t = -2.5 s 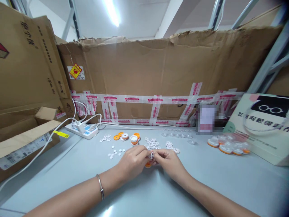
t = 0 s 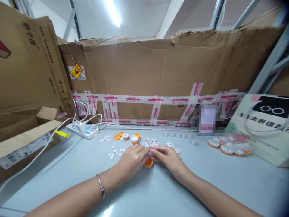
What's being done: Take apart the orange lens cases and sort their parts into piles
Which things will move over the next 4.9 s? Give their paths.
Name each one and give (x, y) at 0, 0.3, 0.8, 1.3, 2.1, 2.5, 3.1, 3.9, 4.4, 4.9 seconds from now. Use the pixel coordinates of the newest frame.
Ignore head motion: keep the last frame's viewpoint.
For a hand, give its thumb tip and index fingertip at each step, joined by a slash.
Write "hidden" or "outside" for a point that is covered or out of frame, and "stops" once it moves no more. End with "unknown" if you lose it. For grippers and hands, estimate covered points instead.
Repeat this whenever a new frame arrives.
orange round cap: (149, 163) (149, 163) (149, 163) (149, 163) (149, 163) (149, 163) (149, 163) (148, 163) (151, 159) (151, 153)
white lens holder stem: (150, 153) (151, 153) (150, 152) (152, 153) (154, 153) (154, 145) (171, 140) hidden hidden hidden
white lens basket flap: hidden hidden hidden (149, 152) (149, 153) (145, 145) hidden hidden hidden hidden
left hand: (149, 154)/(150, 154) (149, 155)/(150, 155) (145, 152)/(145, 154) (145, 152)/(147, 156) (145, 153)/(146, 157) (143, 146)/(143, 149) (147, 156)/(145, 152) (153, 174)/(147, 163) (148, 173)/(147, 166) (150, 160)/(150, 152)
right hand: (149, 150)/(146, 150) (150, 150)/(145, 152) (151, 150)/(146, 151) (153, 149)/(151, 153) (153, 149)/(152, 152) (155, 143)/(154, 141) (169, 138)/(167, 138) (150, 170)/(151, 164) (153, 166)/(151, 160) (151, 158)/(152, 151)

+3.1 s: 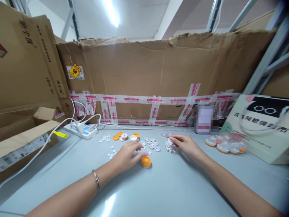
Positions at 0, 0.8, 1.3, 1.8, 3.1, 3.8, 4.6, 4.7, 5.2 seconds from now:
orange round cap: (146, 161) (148, 163) (150, 159) (151, 152) (116, 136) (118, 135) (135, 136) stops
left hand: (146, 155)/(144, 151) (152, 173)/(147, 163) (148, 172)/(146, 165) (149, 159)/(149, 151) (119, 136)/(118, 136) (119, 135)/(120, 136) (132, 138)/(135, 139) (133, 138)/(136, 139) (146, 166)/(148, 166)
right hand: (167, 137)/(166, 138) (149, 169)/(150, 163) (152, 165)/(150, 159) (150, 158)/(151, 150) (154, 146)/(154, 148) (154, 148)/(153, 150) (151, 150)/(151, 153) (150, 152)/(151, 154) (150, 175)/(147, 166)

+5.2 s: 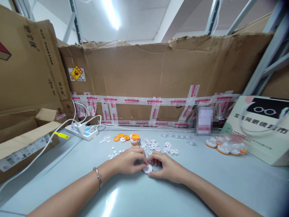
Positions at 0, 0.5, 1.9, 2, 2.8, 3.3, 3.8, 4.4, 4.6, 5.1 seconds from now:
left hand: (146, 167)/(148, 167) (148, 170)/(147, 167) (125, 151)/(124, 156) (134, 154)/(135, 157) (149, 168)/(147, 169) (137, 153)/(137, 157) (135, 156)/(135, 157) (147, 165)/(145, 167) (147, 166)/(145, 169) (146, 165)/(142, 166)

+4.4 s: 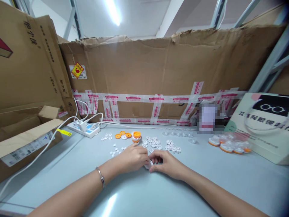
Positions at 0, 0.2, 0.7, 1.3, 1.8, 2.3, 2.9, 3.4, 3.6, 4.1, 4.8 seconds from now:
white round gear housing: (149, 165) (148, 165) (150, 165) (149, 163) (149, 162) (149, 161) (150, 155) (152, 150) (153, 149) (152, 151) (149, 153)
small white gear: hidden hidden hidden hidden hidden hidden (149, 163) (149, 163) (148, 158) (110, 134) hidden
left hand: (149, 162)/(147, 164) (149, 163)/(147, 166) (148, 162)/(144, 163) (151, 163)/(147, 164) (100, 143)/(102, 146) (101, 147)/(103, 148) (108, 141)/(106, 145) (149, 165)/(151, 166) (143, 156)/(146, 160) (107, 134)/(111, 134) (145, 155)/(145, 156)
right hand: (150, 172)/(149, 164) (150, 172)/(149, 166) (150, 170)/(150, 165) (150, 169)/(151, 165) (152, 169)/(150, 160) (153, 168)/(149, 159) (149, 160)/(149, 153) (151, 151)/(151, 148) (151, 152)/(151, 148) (150, 156)/(151, 150) (151, 160)/(148, 151)

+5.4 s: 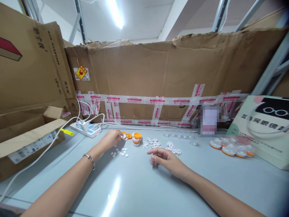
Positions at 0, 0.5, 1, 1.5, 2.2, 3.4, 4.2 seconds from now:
orange and white lens case base: (216, 145) (216, 145) (216, 145) (216, 145) (215, 145) (151, 163) (151, 163)
clear plastic cup: hidden hidden hidden (216, 140) (218, 139) (152, 156) (151, 158)
left hand: (119, 135)/(123, 138) (111, 142)/(114, 144) (114, 148)/(118, 150) (115, 150)/(115, 151) (116, 149)/(116, 152) (151, 172)/(146, 159) (152, 169)/(146, 162)
right hand: (151, 156)/(148, 155) (152, 155)/(148, 155) (151, 155)/(148, 155) (152, 153)/(149, 154) (217, 139)/(218, 137) (149, 161)/(152, 156) (148, 163)/(154, 159)

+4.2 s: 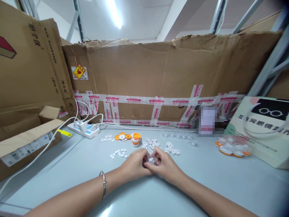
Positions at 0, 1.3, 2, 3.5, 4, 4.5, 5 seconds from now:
clear plastic cup: (152, 159) (172, 140) (186, 139) hidden hidden hidden hidden
white lens basket assembly: (152, 160) (151, 162) (151, 162) (149, 163) (149, 163) (154, 152) (152, 151)
left hand: (152, 170)/(146, 163) (155, 174)/(149, 165) (154, 174)/(150, 165) (149, 172)/(145, 165) (149, 173)/(146, 165) (159, 181)/(151, 166) (152, 156)/(150, 157)
right hand: (148, 164)/(154, 160) (165, 141)/(169, 137) (181, 142)/(183, 139) (149, 165)/(147, 165) (150, 164)/(147, 164) (154, 151)/(152, 152) (154, 152)/(150, 148)

